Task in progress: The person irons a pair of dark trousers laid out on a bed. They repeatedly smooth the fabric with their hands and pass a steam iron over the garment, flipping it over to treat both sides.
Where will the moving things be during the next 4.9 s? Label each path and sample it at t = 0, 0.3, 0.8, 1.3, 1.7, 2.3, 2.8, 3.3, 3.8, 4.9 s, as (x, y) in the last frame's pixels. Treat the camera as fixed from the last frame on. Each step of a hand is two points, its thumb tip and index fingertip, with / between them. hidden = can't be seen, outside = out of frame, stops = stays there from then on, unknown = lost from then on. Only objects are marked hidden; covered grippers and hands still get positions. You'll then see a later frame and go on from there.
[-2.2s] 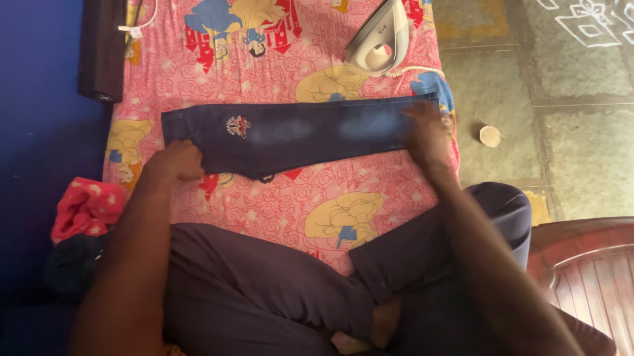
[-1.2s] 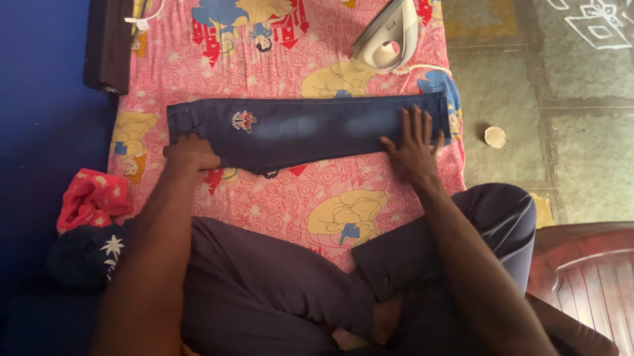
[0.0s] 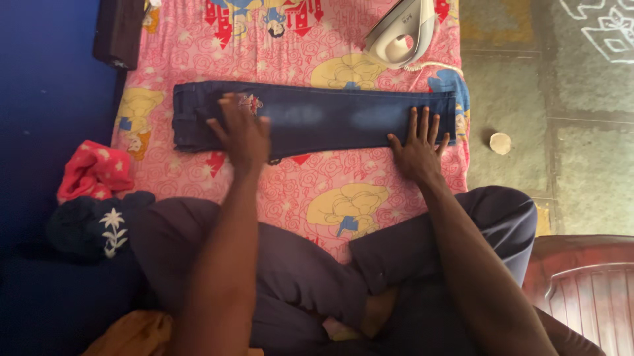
white steam iron: (402, 33) (402, 33) (413, 31) (412, 139) (412, 141) (419, 122) (427, 120) (427, 136) (429, 120) (397, 120)
left hand: (269, 121)/(246, 98) (303, 135)/(288, 105) (306, 137)/(290, 106) (305, 134)/(289, 104) (264, 166)/(265, 139) (275, 158)/(283, 114) (272, 162)/(280, 112) (264, 157)/(257, 99) (241, 128)/(221, 91) (201, 106)/(190, 123)
right hand: (389, 135)/(417, 108) (401, 115)/(438, 81) (426, 30)/(435, 27) (407, 129)/(429, 104) (409, 129)/(424, 100) (420, 102)/(432, 77) (431, 103)/(448, 76) (431, 122)/(442, 92) (435, 104)/(446, 79) (400, 106)/(408, 77)

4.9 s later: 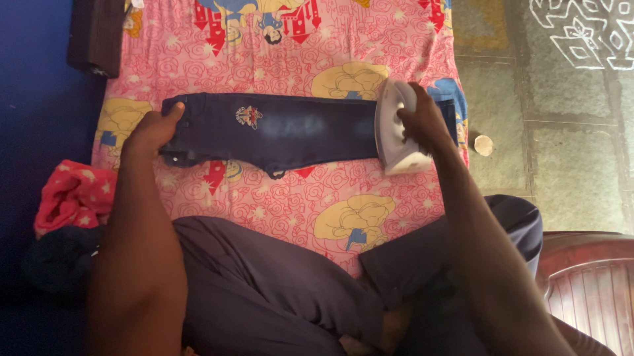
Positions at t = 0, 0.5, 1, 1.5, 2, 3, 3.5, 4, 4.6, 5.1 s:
dark blue jeans: (307, 131) (307, 131) (308, 131) (308, 131) (307, 131) (294, 133) (317, 124) (328, 127) (326, 132) (317, 123)
white steam iron: (400, 129) (384, 125) (367, 146) (358, 125) (337, 142) (315, 131) (294, 160) (285, 132) (280, 132) (262, 156)
left hand: (182, 106)/(168, 124) (200, 137)/(165, 122) (199, 136)/(157, 112) (196, 138)/(163, 110) (198, 139)/(168, 110) (199, 142)/(169, 111) (201, 138)/(159, 109) (202, 140)/(160, 109) (203, 140)/(161, 109) (203, 120)/(161, 109)
right hand: (401, 114)/(407, 84) (383, 111)/(393, 78) (368, 140)/(374, 105) (356, 110)/(365, 78) (338, 129)/(347, 96) (309, 114)/(321, 83) (289, 149)/(291, 113) (278, 121)/(275, 85) (276, 118)/(281, 83) (262, 153)/(230, 122)

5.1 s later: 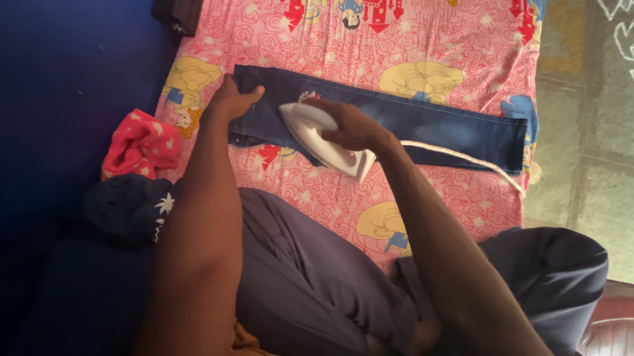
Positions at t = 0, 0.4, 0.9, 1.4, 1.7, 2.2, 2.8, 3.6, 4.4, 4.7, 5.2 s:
dark blue jeans: (378, 117) (382, 111) (384, 110) (381, 119) (373, 117) (391, 127) (348, 125) (365, 125) (362, 126) stops
white steam iron: (325, 138) (317, 136) (317, 137) (318, 139) (366, 163) (351, 130) (372, 154) (413, 150) (448, 153) (460, 149) (479, 160)
left hand: (264, 91)/(223, 72) (260, 92)/(223, 71) (266, 100)/(223, 72) (260, 114)/(219, 71) (260, 113)/(219, 72) (260, 117)/(219, 72) (258, 114)/(217, 70) (257, 112)/(218, 70) (256, 111)/(213, 69) (254, 111)/(212, 69) (251, 107)/(210, 70)
right hand: (325, 136)/(302, 99) (317, 135)/(286, 101) (321, 138)/(286, 108) (317, 140)/(290, 105) (366, 159)/(358, 119) (347, 120)/(354, 82) (371, 143)/(383, 110) (418, 137)/(435, 108) (454, 139)/(474, 111) (466, 135)/(486, 109) (488, 148)/(504, 120)

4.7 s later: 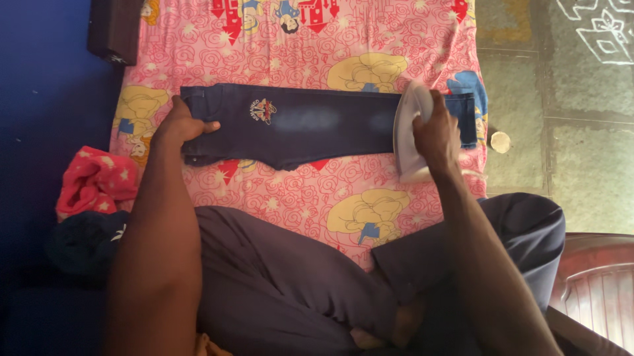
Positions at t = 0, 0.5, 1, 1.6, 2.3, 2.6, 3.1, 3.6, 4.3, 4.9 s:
white steam iron: (415, 132) (436, 138) (466, 122) (468, 143) (429, 137) (416, 138) (429, 139) (443, 117) (454, 114) (441, 110)
left hand: (217, 128)/(169, 96) (213, 125)/(167, 96) (212, 126)/(166, 97) (208, 125)/(182, 100) (207, 121)/(191, 105) (206, 122)/(197, 104) (210, 123)/(188, 103) (208, 123)/(187, 100) (208, 123)/(195, 104) (206, 122)/(193, 104)
right hand: (417, 117)/(432, 89) (442, 125)/(452, 97) (477, 103)/(487, 81) (475, 133)/(483, 102) (436, 121)/(457, 98) (423, 126)/(441, 99) (433, 132)/(441, 101) (453, 104)/(468, 80) (465, 104)/(492, 71) (449, 101)/(469, 71)

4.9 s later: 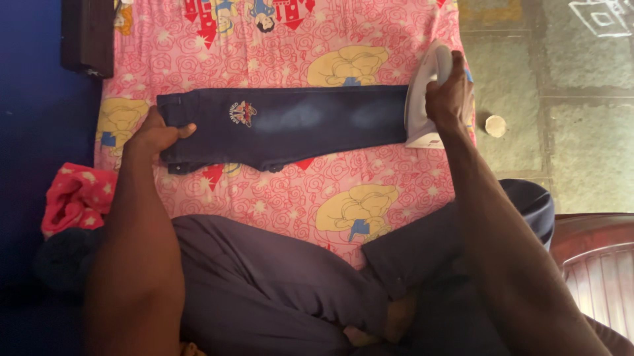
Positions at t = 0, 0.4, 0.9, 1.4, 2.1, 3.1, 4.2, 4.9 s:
dark blue jeans: (307, 123) (306, 123) (308, 124) (306, 126) (312, 131) (308, 129) (322, 46) (315, 110)
white steam iron: (429, 97) (414, 105) (384, 131) (421, 111) (467, 34) (417, 25) stops
left hand: (195, 129)/(182, 113) (196, 129)/(179, 109) (194, 130)/(173, 112) (195, 131)/(182, 110) (200, 134)/(164, 110) (191, 119)/(146, 105) (162, 73)/(157, 62) (198, 147)/(196, 135)
right hand: (436, 87)/(454, 55) (418, 100)/(430, 62) (388, 111)/(399, 78) (424, 91)/(434, 64) (482, 20)/outside (444, 66)/(450, 38) (493, 68)/(490, 64) (457, 131)/(452, 126)

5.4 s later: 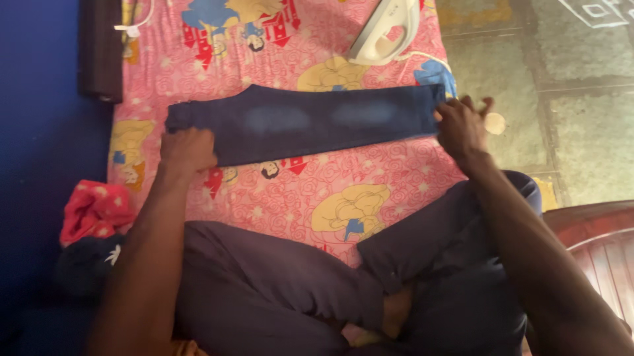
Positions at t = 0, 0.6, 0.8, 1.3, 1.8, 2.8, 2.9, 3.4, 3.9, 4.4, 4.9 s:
white steam iron: (386, 32) (386, 32) (386, 32) (386, 32) (386, 32) (433, 68) (415, 114) (398, 138) (398, 112) (402, 134) (422, 106)
left hand: (210, 151)/(208, 141) (323, 138)/(306, 107) (325, 137)/(307, 105) (372, 129)/(363, 97) (242, 123)/(215, 100) (238, 122)/(210, 103) (242, 125)/(214, 102) (214, 159)/(185, 123) stops
right hand: (442, 120)/(436, 115) (391, 115)/(418, 81) (427, 99)/(469, 72) (377, 123)/(394, 91) (378, 124)/(396, 92) (434, 59)/(446, 58) (418, 92)/(430, 76) (394, 123)/(404, 96) (395, 89)/(407, 66) (402, 117)/(408, 91) (427, 82)/(436, 61)

